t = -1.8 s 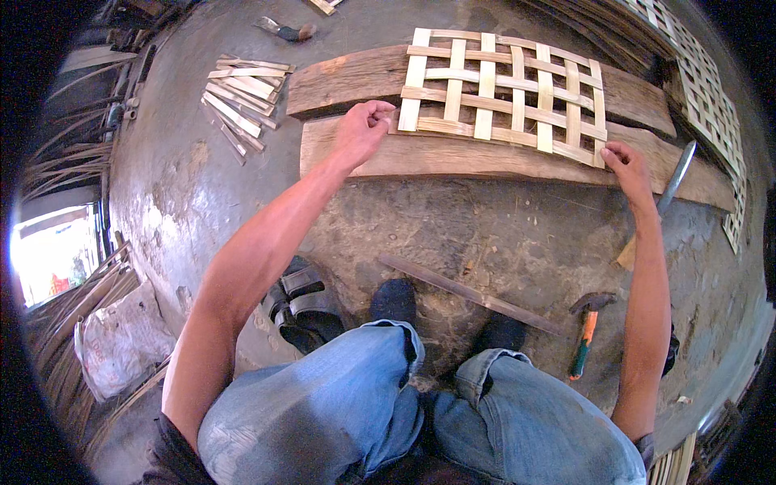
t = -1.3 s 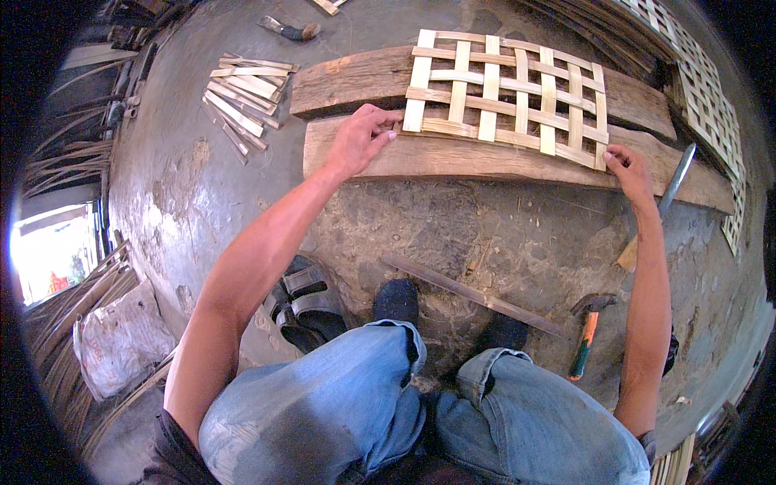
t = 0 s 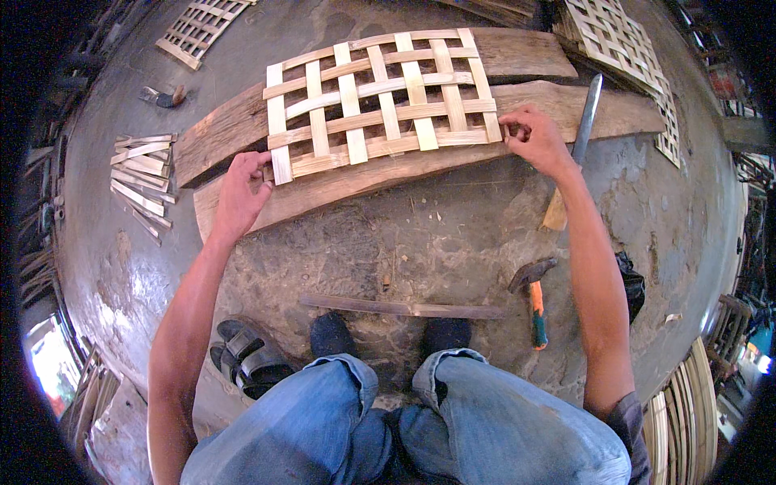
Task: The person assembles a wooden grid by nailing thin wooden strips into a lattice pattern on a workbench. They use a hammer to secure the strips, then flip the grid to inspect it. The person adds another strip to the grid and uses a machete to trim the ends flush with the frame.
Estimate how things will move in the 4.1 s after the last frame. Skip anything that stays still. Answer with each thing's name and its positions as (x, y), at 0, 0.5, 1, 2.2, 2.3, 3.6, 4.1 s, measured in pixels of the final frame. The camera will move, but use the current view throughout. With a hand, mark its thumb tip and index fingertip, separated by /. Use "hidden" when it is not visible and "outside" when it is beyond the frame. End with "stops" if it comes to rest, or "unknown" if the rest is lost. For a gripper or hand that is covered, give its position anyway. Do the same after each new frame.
left hand: (267, 180)/(269, 155) (267, 187)/(268, 157) (269, 192)/(272, 166) (289, 200)/(278, 176) (288, 199)/(278, 176) (272, 197)/(270, 174) (278, 195)/(271, 175)
right hand: (510, 139)/(502, 123) (515, 149)/(505, 131) (508, 133)/(507, 129) (512, 131)/(515, 132) (512, 131)/(514, 132) (522, 141)/(519, 124) (515, 149)/(515, 132)

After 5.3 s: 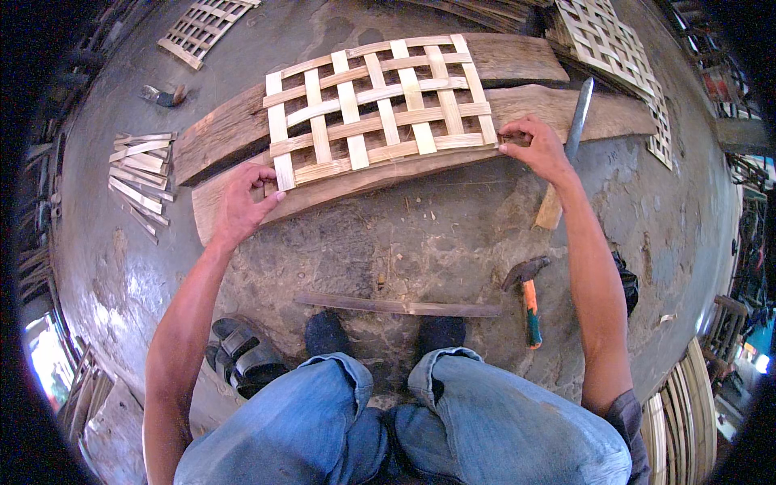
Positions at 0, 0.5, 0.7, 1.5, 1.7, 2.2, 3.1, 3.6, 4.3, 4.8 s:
dark bamboo strip: (400, 307) (400, 307) (400, 307) (397, 291) (403, 213) (394, 148) (391, 151) (388, 152) stops
left hand: (279, 196)/(272, 176) (275, 198)/(267, 177) (273, 265)/(269, 241) (308, 309)/(308, 288) (286, 254)/(285, 227) (273, 188)/(272, 168) (270, 189)/(267, 173) (271, 192)/(267, 173) (271, 194)/(267, 177) (269, 195)/(264, 180)
right hand: (503, 150)/(505, 134) (509, 165)/(514, 140) (506, 302)/(502, 277) (505, 289)/(504, 267) (519, 213)/(522, 188) (506, 145)/(506, 122) (511, 146)/(510, 127) (510, 147)/(510, 127) (519, 149)/(518, 134) (519, 149)/(517, 133)

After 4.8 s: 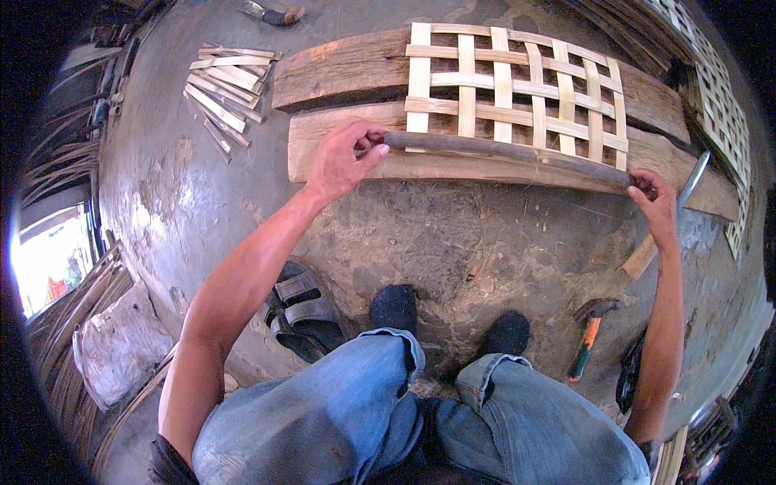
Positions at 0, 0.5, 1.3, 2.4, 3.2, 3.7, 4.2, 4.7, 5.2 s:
woven bamboo lattice panel: (524, 93) (524, 93) (524, 93) (524, 93) (533, 96) (557, 35) (553, 21) (560, 25) (561, 29)
dark bamboo strip: (515, 152) (516, 152) (516, 149) (517, 149) (494, 277) stops
machete with wooden handle: (680, 204) (680, 204) (680, 204) (680, 204) (680, 204) (670, 199) (518, 50) (587, 56) (667, 152)
left hand: (382, 150)/(381, 132) (382, 152)/(383, 127) (371, 146)/(374, 128) (382, 142)/(381, 130) (401, 93)/(415, 79) (440, 65)/(437, 48) (446, 48)/(419, 53) (463, 52)/(441, 51) (465, 48)/(430, 54)
right hand: (631, 191)/(633, 175) (629, 193)/(633, 172) (625, 185)/(627, 168) (628, 192)/(631, 172) (644, 244)/(668, 241) (619, 275)/(663, 250) (564, 241)/(596, 133) (598, 265)/(629, 147) (598, 257)/(636, 155)

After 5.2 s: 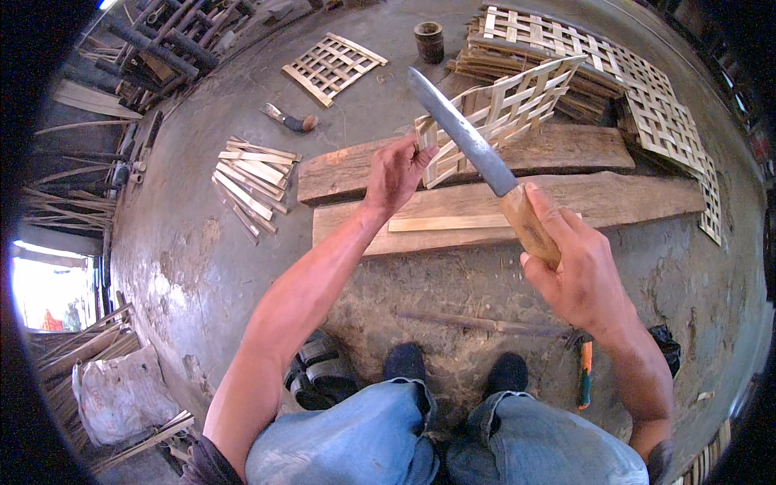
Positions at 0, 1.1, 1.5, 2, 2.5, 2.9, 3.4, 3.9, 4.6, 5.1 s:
woven bamboo lattice panel: (500, 118) (504, 118) (485, 150) (473, 162) (478, 163) (489, 178) stops
machete with wooden handle: (490, 167) (490, 175) (649, 231) (631, 222) (629, 254) stops
left hand: (437, 148)/(416, 156) (435, 155)/(417, 157) (395, 166)/(404, 151) (385, 186)/(390, 172) (386, 189)/(391, 175) (396, 192)/(404, 180) (387, 204)/(389, 191) (388, 236)/(387, 224) (385, 239)/(383, 226) (399, 206)/(396, 188)
right hand: (538, 260)/(539, 185) (530, 271)/(534, 200) (643, 294)/(662, 262) (622, 244)/(631, 230) (561, 173)/(565, 172) (566, 202)/(572, 198) (579, 215)/(587, 204) (568, 344)/(569, 327) (575, 277)/(580, 267) (573, 195)/(573, 195)

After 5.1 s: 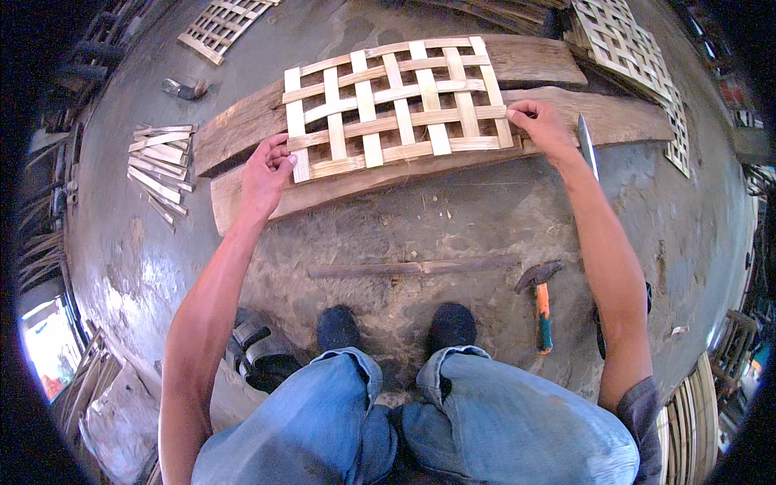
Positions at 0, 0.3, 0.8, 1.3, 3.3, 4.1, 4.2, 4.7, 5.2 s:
dark bamboo strip: (415, 267) (415, 267) (411, 267) (413, 247) (403, 153) (398, 153) stops
left hand: (292, 157)/(287, 136) (291, 160)/(284, 137) (299, 266)/(296, 247) (300, 260)/(297, 245) (294, 161)/(294, 151) (288, 188)/(287, 170) (284, 189)/(284, 171) stops
right hand: (507, 113)/(507, 113) (505, 114)/(506, 113) (518, 272)/(516, 255) (535, 246)/(534, 226) (526, 146)/(524, 130) stops

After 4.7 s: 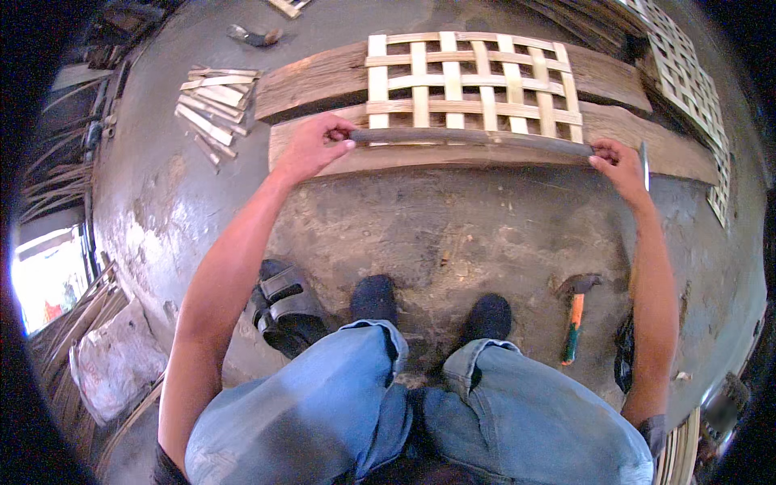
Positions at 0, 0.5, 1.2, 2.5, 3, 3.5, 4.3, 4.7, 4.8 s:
woven bamboo lattice panel: (477, 87) (477, 87) (477, 87) (492, 76) (503, 18) (502, 19) (517, 15) (490, 79) (489, 87)
dark bamboo strip: (477, 137) (476, 138) (472, 153) (477, 238) stops
machete with wooden handle: (644, 170) (644, 170) (644, 170) (585, 160) (621, 48) (609, 42) (666, 88) (636, 238) (636, 239)
left hand: (350, 145)/(352, 132) (348, 145)/(348, 131) (341, 159)/(340, 142) (446, 114)/(463, 101) outside outside (443, 8)/outside (439, 111)/(469, 98) (438, 129)/(465, 114)
right hand: (593, 160)/(594, 145) (590, 160)/(592, 147) (592, 184)/(593, 171) (580, 247)/(605, 214) (619, 158)/(647, 105) (612, 140)/(637, 84) (639, 182)/(674, 147) (624, 283)/(644, 266) (630, 273)/(646, 260)

